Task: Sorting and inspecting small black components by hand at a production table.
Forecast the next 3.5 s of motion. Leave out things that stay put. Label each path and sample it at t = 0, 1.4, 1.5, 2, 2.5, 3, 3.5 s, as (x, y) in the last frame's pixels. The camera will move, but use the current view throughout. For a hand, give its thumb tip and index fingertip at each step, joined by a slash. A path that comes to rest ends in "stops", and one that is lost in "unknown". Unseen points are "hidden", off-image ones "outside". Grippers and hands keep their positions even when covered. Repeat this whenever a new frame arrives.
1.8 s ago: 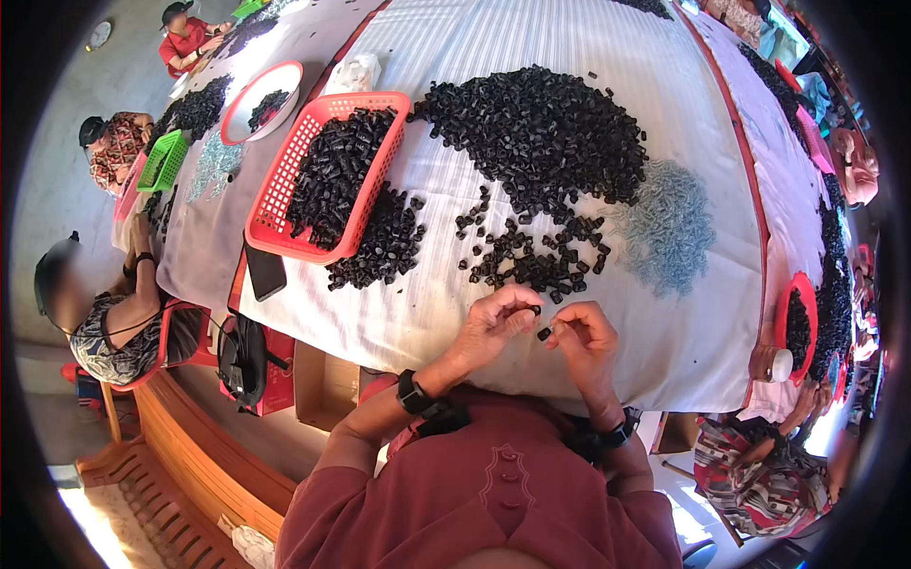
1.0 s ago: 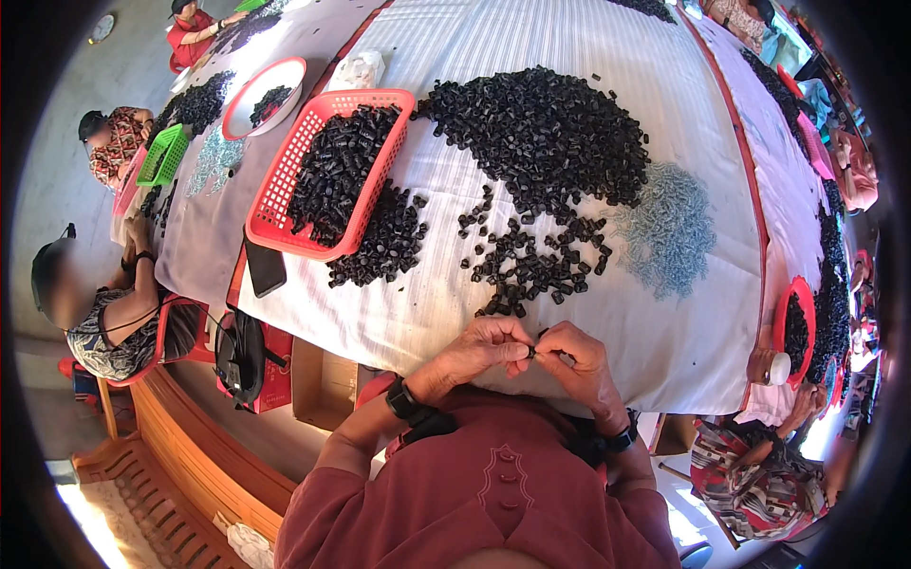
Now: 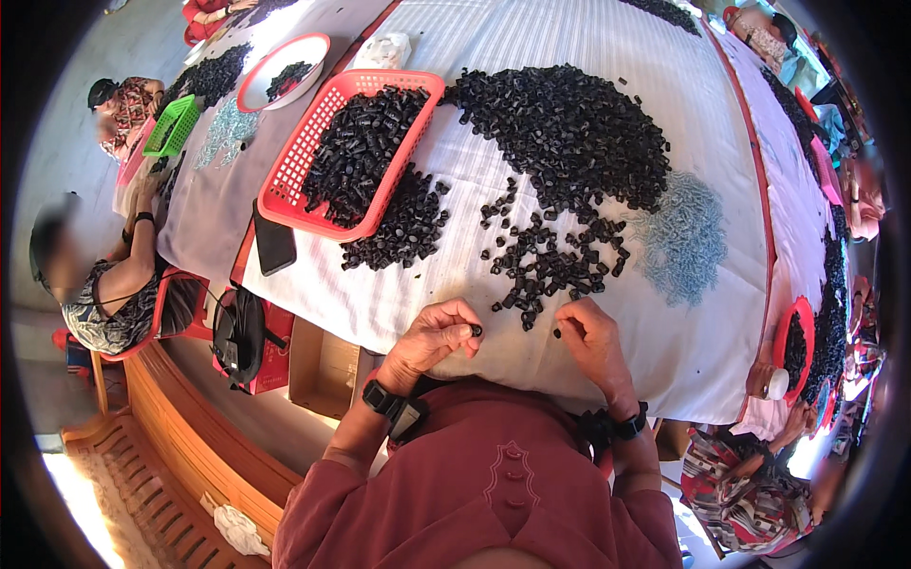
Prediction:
small black plastic housing: (475, 330) (521, 321) (522, 322) (526, 325) hidden hidden hidden
small black plastic cap: (558, 333) (532, 320) (532, 321) (532, 326) hidden hidden hidden
left hand: (466, 328)/(475, 327) (516, 320)/(520, 319) (518, 322)/(522, 320) (523, 325)/(520, 326) (518, 319)/(516, 325) stops
right hand: (565, 324)/(563, 319) (539, 319)/(536, 310) (538, 322)/(536, 313) (535, 330)/(534, 317) (519, 335)/(522, 316) (515, 325)/(522, 305) (517, 325)/(521, 313)

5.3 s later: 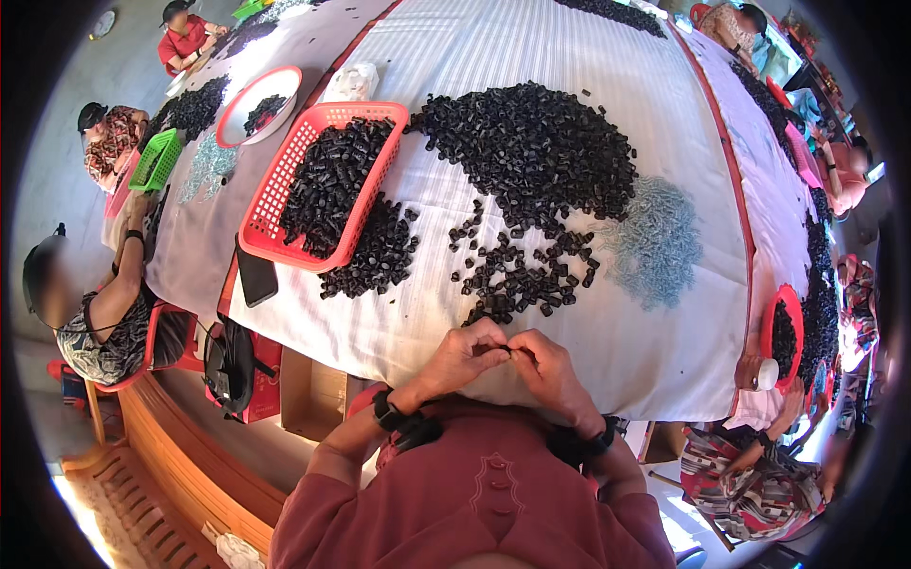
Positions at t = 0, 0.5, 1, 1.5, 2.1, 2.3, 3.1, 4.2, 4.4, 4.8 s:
small black plastic housing: (505, 349) (492, 341) (487, 334) (484, 329) (491, 360) (489, 365) (480, 376) (488, 333) (489, 334) hidden
tiny light blue insert: hidden hidden hidden (492, 335) (495, 360) hidden hidden hidden hidden hidden
left hand: (506, 354)/(501, 345) (487, 342)/(487, 334) (483, 341)/(491, 326) (479, 331)/(484, 324) (487, 356)/(485, 356) (485, 364)/(484, 361) (470, 373)/(476, 368) (482, 334)/(485, 331) stops
right hand: (518, 354)/(518, 347) (608, 256)/(604, 249) (533, 310)/(534, 302) (502, 336)/(505, 331) (500, 361)/(506, 354) (496, 369)/(504, 361) (462, 279)/(460, 265) (505, 332)/(499, 324) (504, 334)/(499, 328) (496, 342)/(496, 329)

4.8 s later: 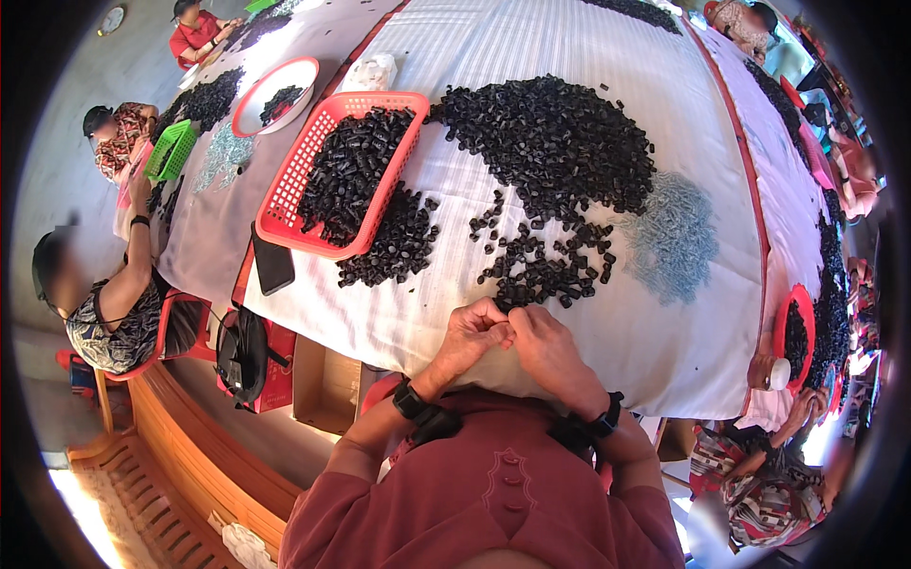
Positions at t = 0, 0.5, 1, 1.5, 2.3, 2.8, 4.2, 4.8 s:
small black plastic housing: hidden hidden hidden hidden hidden hidden (507, 319) (506, 352)
left hand: (509, 324)/(506, 327) (514, 321)/(507, 326) (510, 315)/(504, 320) (499, 303)/(497, 308) (441, 259)/(443, 247) (493, 302)/(500, 288) (508, 332)/(504, 320) (501, 354)/(505, 352)
right hand: (516, 333)/(516, 320) (508, 329)/(513, 318) (506, 324)/(507, 313) (626, 254)/(631, 250) (634, 264)/(640, 259) (625, 268)/(630, 267) (521, 318)/(523, 315) (514, 353)/(524, 347)

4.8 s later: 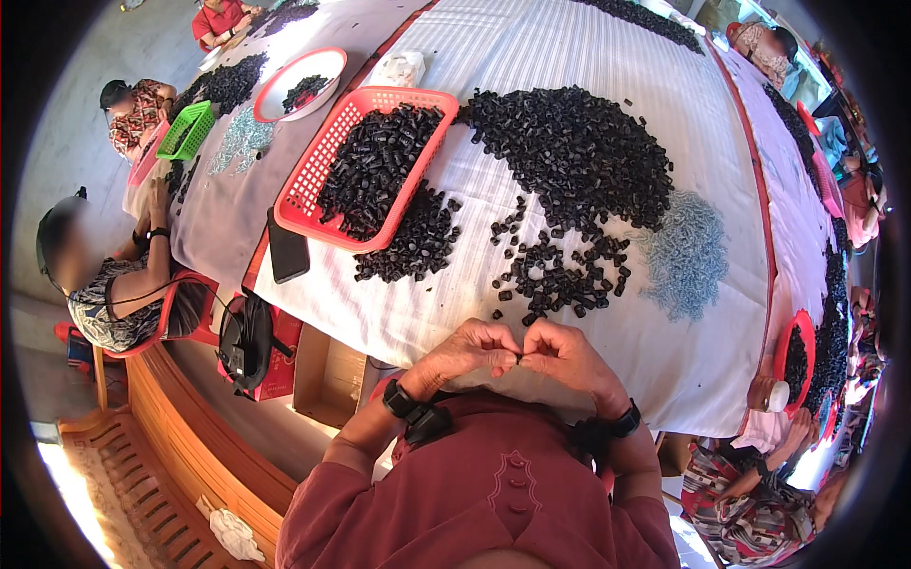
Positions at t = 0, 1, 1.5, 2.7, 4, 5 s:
small black plastic housing: (518, 357) (512, 364) (514, 368) (522, 332) hidden (527, 321)
left hand: (513, 359)/(516, 357) (507, 361)/(511, 360) (509, 367)/(514, 365) (516, 332)/(521, 332) (521, 330)/(519, 335) (521, 317)/(522, 320)
right hand: (526, 359)/(537, 353) (519, 357)/(535, 354) (501, 287)/(504, 279) (540, 333)/(543, 327) (518, 338)/(525, 326) (524, 336)/(532, 317)

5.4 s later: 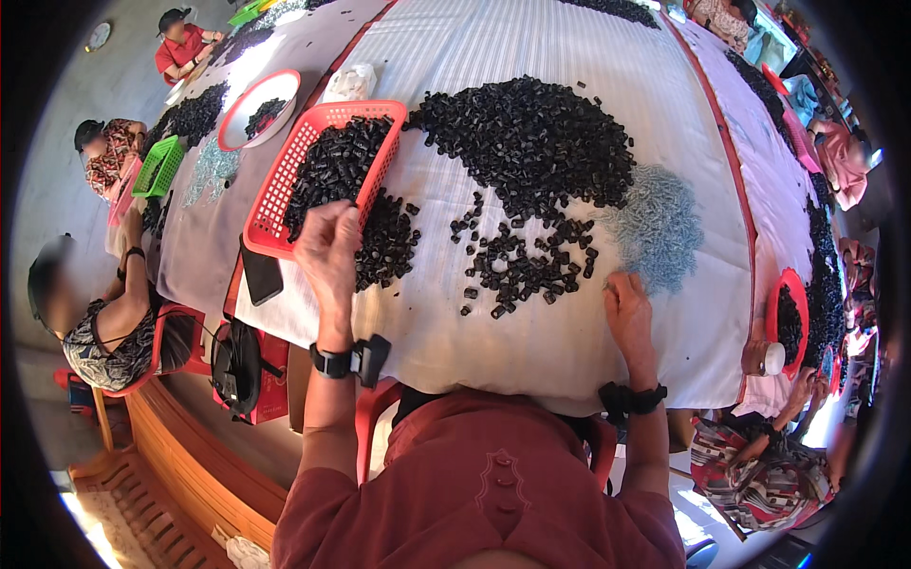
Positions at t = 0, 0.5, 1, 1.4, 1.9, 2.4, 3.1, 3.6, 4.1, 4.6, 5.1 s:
small black plastic housing: hidden hidden hidden hidden (563, 296) (552, 302) (537, 304) (523, 306) (526, 330) (523, 335) (503, 328)
left hand: (351, 213)/(350, 210) (343, 208)/(332, 199) (341, 210)/(333, 206) (343, 214)/(337, 210) (344, 213)/(340, 212) (345, 215)/(340, 212) (541, 313)/(552, 301) (510, 301)/(519, 298) (513, 333)/(520, 326) (513, 339)/(516, 335) (488, 320)/(498, 321)
right hand: (612, 291)/(615, 279) (614, 302)/(619, 290) (613, 299)/(618, 291) (560, 305)/(563, 289) (567, 306)/(570, 296) (613, 297)/(619, 294) (607, 296)/(611, 292) (609, 298)/(617, 286) (532, 337)/(531, 324) (532, 338)/(529, 333) (549, 324)/(548, 318)

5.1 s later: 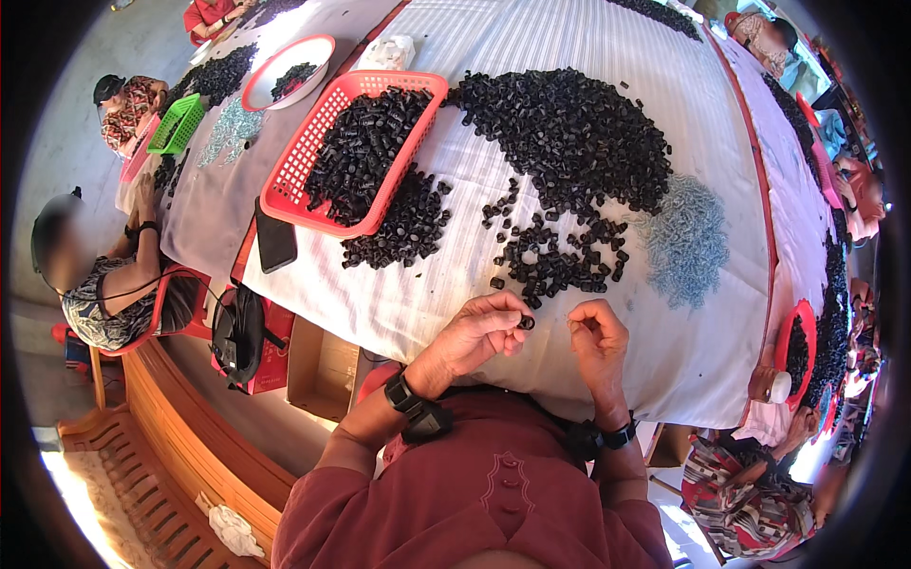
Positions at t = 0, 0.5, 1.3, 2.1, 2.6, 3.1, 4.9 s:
small black plastic housing: (527, 323) (535, 341) (519, 363) (506, 360) (526, 322) (527, 331) hidden
left hand: (515, 314)/(525, 315) (523, 334)/(531, 332) (511, 357)/(517, 358) (496, 355)/(508, 353) (518, 321)/(523, 321) (523, 332)/(526, 332) (413, 224)/(410, 226)
right hand: (573, 325)/(574, 318) (544, 345)/(545, 335) (529, 366)/(534, 361) (503, 325)/(499, 303) (545, 324)/(544, 316) (539, 333)/(543, 325) (600, 307)/(606, 297)

